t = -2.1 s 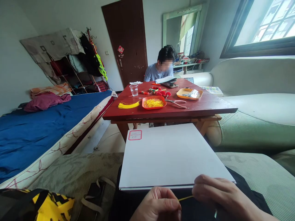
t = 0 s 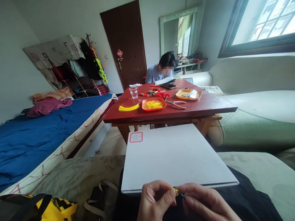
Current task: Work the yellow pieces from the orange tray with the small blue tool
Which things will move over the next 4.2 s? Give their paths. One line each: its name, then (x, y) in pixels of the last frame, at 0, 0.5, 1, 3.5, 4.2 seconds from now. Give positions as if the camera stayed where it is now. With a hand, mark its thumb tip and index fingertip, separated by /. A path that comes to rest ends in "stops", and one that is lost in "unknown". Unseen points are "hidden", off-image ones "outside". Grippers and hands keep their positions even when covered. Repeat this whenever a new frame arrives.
small blue needle tool: hidden hidden (178, 186) (204, 179) (185, 119)
single yellow strand: (176, 192) (172, 187) (171, 180) (169, 185) (167, 171)
left hand: (177, 189)/(176, 196) (173, 182)/(174, 193) (167, 179)/(171, 189) (168, 190)/(167, 203) (171, 173)/(164, 182)

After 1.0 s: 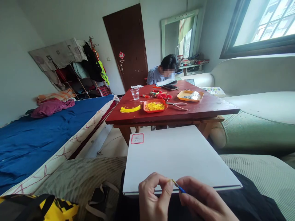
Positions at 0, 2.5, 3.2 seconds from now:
small blue needle tool: (180, 188) (207, 181) (187, 121)
single yellow strand: (173, 182) (171, 187) (168, 173)
left hand: (169, 181)/(173, 191) (170, 192)/(169, 206) (173, 174)/(166, 184)
right hand: (181, 192)/(176, 191) (211, 170)/(205, 168) (180, 120)/(177, 121)

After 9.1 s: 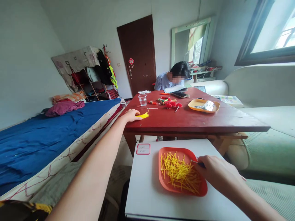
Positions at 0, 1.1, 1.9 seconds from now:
pink-handled pliers: (200, 164) (205, 165) (211, 166)
bundle of long yellow strands: (141, 116) (139, 114) (147, 173)
left hand: (140, 117)/(140, 114) (139, 118)/(139, 116) (147, 174)/(154, 178)
right hand: (196, 162)/(202, 174) (200, 164)/(209, 177) (206, 165)/(213, 178)

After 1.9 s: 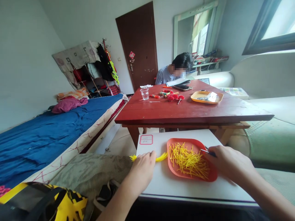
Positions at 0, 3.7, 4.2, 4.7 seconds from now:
pink-handled pliers: (210, 153) (225, 161) stops
single yellow strand: hidden hidden (198, 220) outside
left hand: (149, 162)/(156, 165) outside outside outside

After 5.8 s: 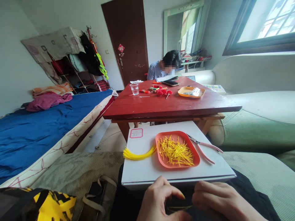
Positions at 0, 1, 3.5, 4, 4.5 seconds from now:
small blue needle tool: hidden (209, 201) hidden hidden (183, 190)
single yellow strand: (183, 204) (180, 196) (175, 180) (174, 178) (176, 187)
left hand: outside/(188, 202) (180, 197)/(179, 204) (169, 179)/(174, 186) (172, 176)/(173, 188) (175, 185)/(172, 195)
right hand: (198, 198)/(200, 215) (185, 201)/(196, 213) (193, 192)/(171, 182) unknown

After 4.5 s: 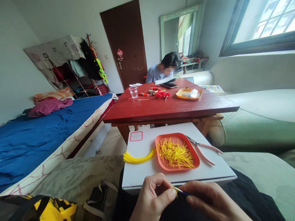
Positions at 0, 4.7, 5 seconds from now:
pink-handled pliers: (203, 148) (225, 157) (202, 142)
single yellow strand: (177, 191) (176, 183) hidden
left hand: (176, 189)/(173, 199) (172, 187)/(176, 196) (172, 163)/(173, 153)
right hand: (184, 196)/(174, 192) (219, 160)/(217, 156) (205, 145)/(206, 146)

